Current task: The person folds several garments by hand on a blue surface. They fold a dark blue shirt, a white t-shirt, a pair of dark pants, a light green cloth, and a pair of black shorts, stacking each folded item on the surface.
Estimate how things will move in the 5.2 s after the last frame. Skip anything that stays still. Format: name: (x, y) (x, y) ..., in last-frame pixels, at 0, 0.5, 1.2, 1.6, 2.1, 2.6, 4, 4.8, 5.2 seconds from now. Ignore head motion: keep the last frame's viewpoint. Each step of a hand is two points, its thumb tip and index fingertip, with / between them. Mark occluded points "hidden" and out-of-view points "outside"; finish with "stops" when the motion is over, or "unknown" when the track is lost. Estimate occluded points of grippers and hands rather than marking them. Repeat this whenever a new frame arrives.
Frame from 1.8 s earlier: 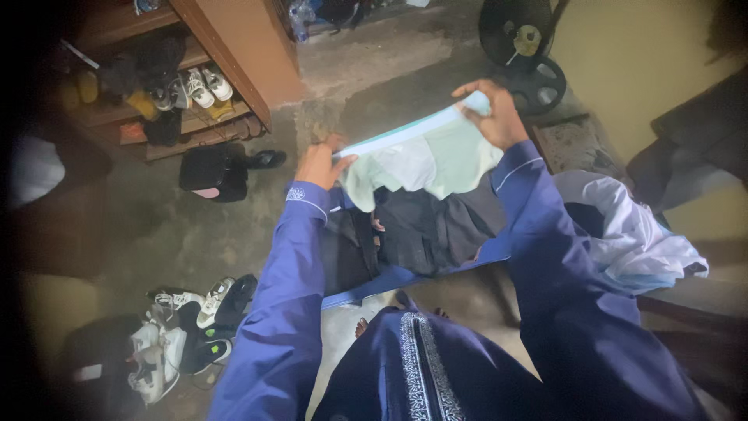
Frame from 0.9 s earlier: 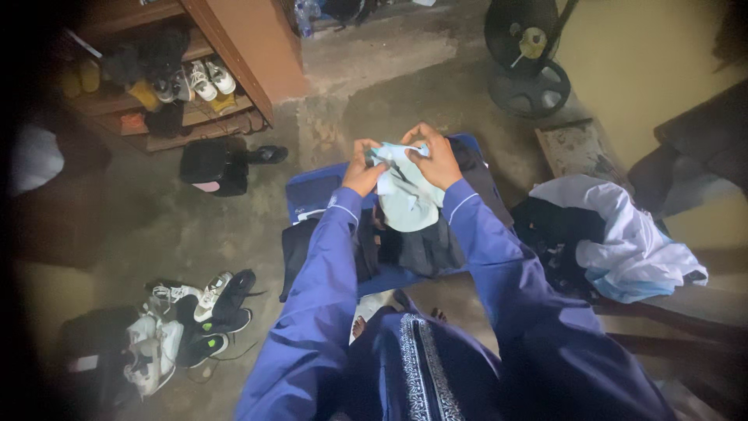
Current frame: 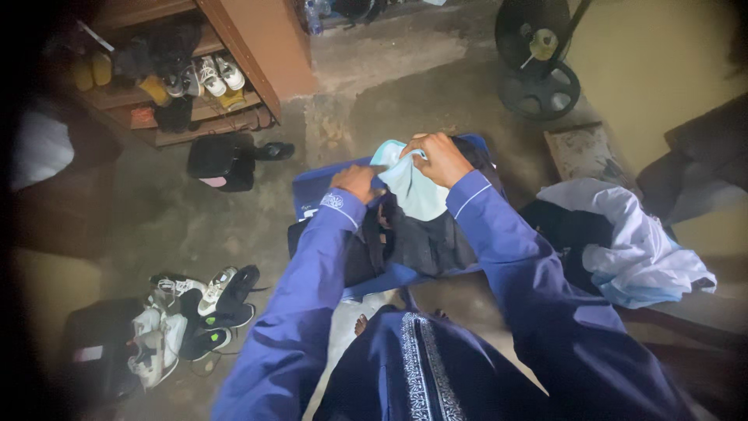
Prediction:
light green cloth with pale waistband: (411, 181) (414, 175) (413, 175) (403, 188) (413, 169) (409, 171) (401, 172) (384, 184) (368, 215)
left hand: (383, 191)/(385, 167) (371, 171)/(371, 157) (395, 177)/(385, 153) (404, 163)/(407, 153) (405, 151)/(402, 137) (388, 179)/(394, 170) (387, 170)/(372, 162) (362, 198)/(366, 190) (353, 218)/(355, 219)
right hand: (416, 162)/(404, 157) (433, 154)/(420, 150) (427, 145)/(420, 138) (421, 144)/(424, 118) (413, 155)/(405, 147) (445, 132)/(430, 128) (418, 154)/(432, 131) (407, 166)/(399, 164) (397, 198)/(395, 199)

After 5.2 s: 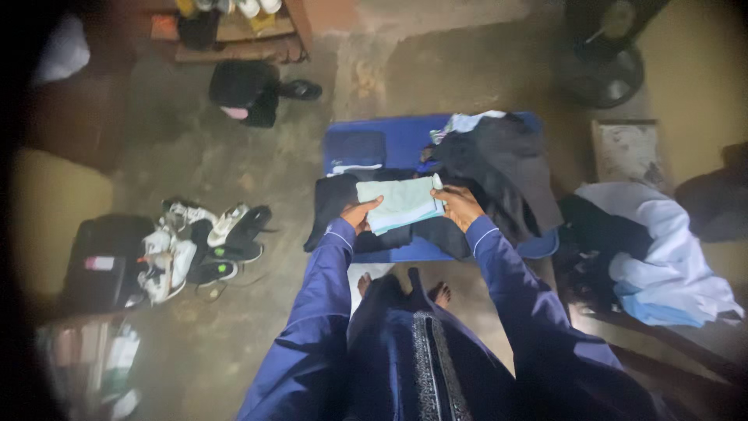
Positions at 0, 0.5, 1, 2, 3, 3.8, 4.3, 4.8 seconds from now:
light green cloth with pale waistband: (400, 202) (356, 148) (354, 134) (359, 142) (363, 172) stops
black shorts: (500, 173) (500, 173) (500, 173) (500, 173) (472, 186) (454, 191) (443, 216) (443, 220)
left hand: (380, 200)/(381, 200) (346, 174)/(338, 160) (344, 168)/(334, 152) (346, 176)/(358, 157) (460, 190)/(462, 169) (444, 185)/(434, 170) (417, 212)/(402, 159) (421, 193)/(435, 179)
right hand: (433, 190)/(429, 189) (386, 161)/(391, 150) (380, 166)/(392, 151) (365, 174)/(369, 161) (480, 198)/(482, 188) (490, 188)/(502, 182) (435, 215)/(439, 210) (469, 195)/(454, 165)

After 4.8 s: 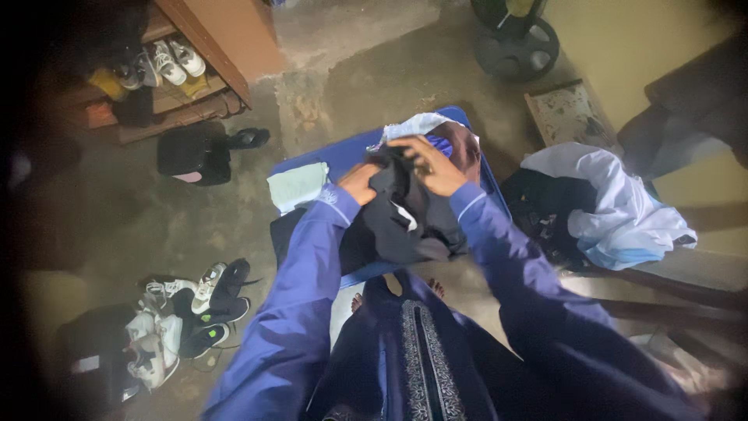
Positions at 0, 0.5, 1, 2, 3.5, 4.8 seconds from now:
black shorts: (406, 210) (383, 189) (395, 192) (368, 180) (383, 79) (396, 137)
left hand: (376, 190)/(385, 173) (327, 132)/(344, 115) (353, 159)/(351, 142) (294, 134)/(274, 124) outside (371, 126)/(333, 72)
right hand: (418, 178)/(395, 154) (411, 162)/(413, 141) (398, 144)/(395, 145) (478, 101)/(480, 91) (492, 6)/outside (426, 90)/(420, 57)

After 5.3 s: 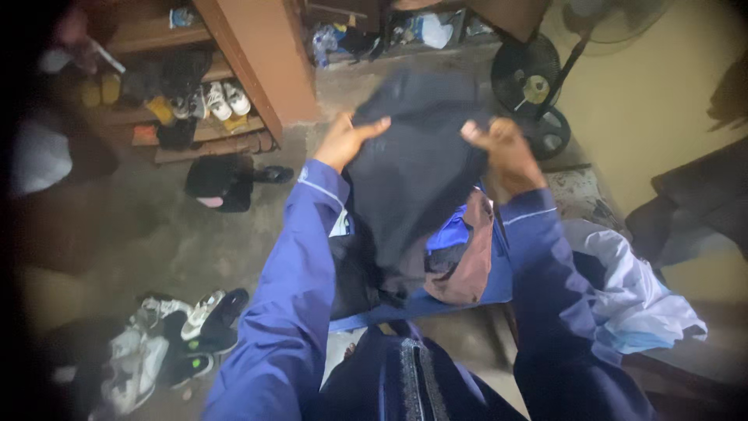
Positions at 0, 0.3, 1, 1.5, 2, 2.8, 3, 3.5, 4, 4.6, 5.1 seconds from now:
black shorts: (415, 170) (439, 153) (406, 179) (402, 136) (383, 180) (407, 136) (408, 137) (396, 150) (405, 150) (394, 147) (405, 140)
left hand: (383, 122)/(379, 111) (376, 138)/(379, 129) (345, 126)/(345, 119) (325, 77)/(337, 77) (337, 109)/(347, 113) (348, 82)/(343, 77) (340, 60)/(344, 71) (320, 64)/(323, 73) (352, 109)/(355, 106) (344, 104)/(340, 95) (363, 109)/(339, 69)
right hand: (476, 129)/(482, 131) (502, 78)/(501, 89) (472, 116)/(468, 118) (475, 91)/(480, 72) (436, 143)/(436, 158) (488, 36)/(489, 48) (506, 41)/(500, 54) (475, 84)/(474, 96) (462, 86)/(459, 73) (465, 86)/(475, 90) (463, 82)/(472, 85)

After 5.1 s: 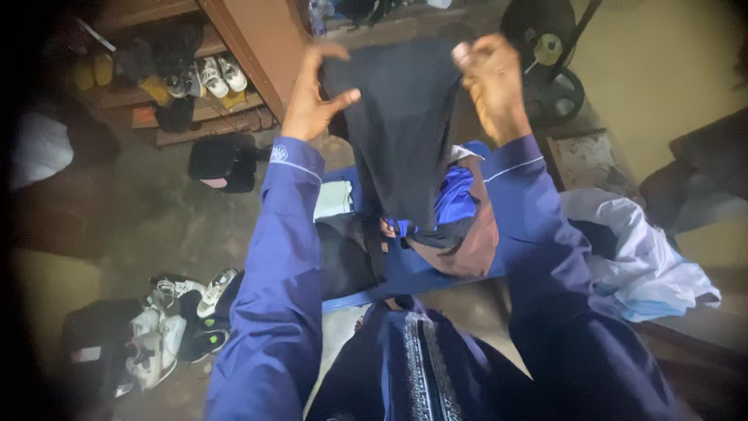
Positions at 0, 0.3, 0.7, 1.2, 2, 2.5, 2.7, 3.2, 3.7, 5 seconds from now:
black shorts: (400, 123) (401, 126) (399, 128) (397, 135) (394, 133) (391, 100) (402, 88) (373, 136) (396, 100) (389, 152)
left hand: (355, 92)/(328, 51) (351, 92)/(350, 72) (337, 78)/(345, 61) (336, 88)/(320, 63) (349, 84)/(329, 49) (344, 55)/(337, 26) (353, 18)/outside (461, 100)/(421, 57) (351, 106)/(318, 76) (365, 140)/(343, 91)
right hand: (458, 59)/(467, 62) (470, 72)/(470, 75) (483, 35)/(481, 73) (453, 63)/(463, 79) (458, 61)/(464, 68) (462, 23)/(470, 16) outside (380, 114)/(398, 88) (459, 37)/(443, 30) (417, 146)/(420, 109)

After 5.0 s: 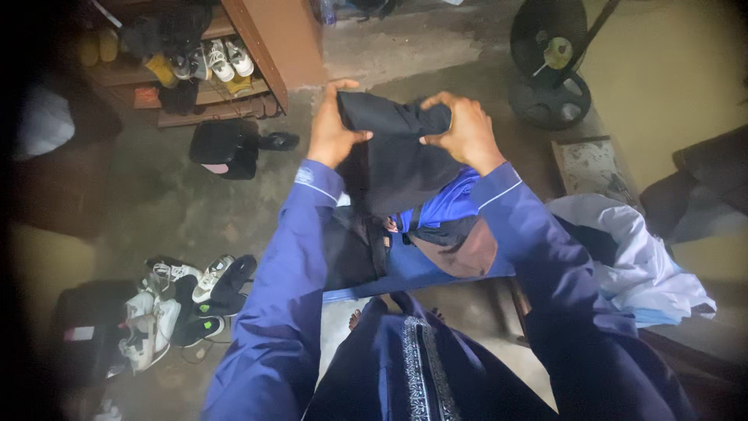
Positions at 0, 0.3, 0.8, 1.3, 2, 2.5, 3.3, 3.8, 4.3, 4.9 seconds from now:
black shorts: (395, 150) (405, 160) (393, 159) (410, 154) (406, 175) (415, 187) (424, 182) (426, 187) (385, 181) (399, 192)
left hand: (371, 136)/(350, 86) (359, 125)/(343, 109) (340, 104)/(333, 102) (343, 144)/(350, 141) (375, 168)/(353, 124) (366, 158)/(367, 136) (369, 141)/(361, 147) (360, 150)/(336, 147) (320, 173)/(347, 162) (357, 164)/(373, 165)
right hand: (424, 145)/(428, 107) (430, 129)/(443, 110) (445, 131)/(451, 118) (448, 110)/(446, 104) (447, 139)/(471, 107) (456, 158)/(449, 145) (448, 166)/(438, 157) (438, 171)/(426, 162) (421, 190)/(417, 181) (421, 172)/(417, 163)

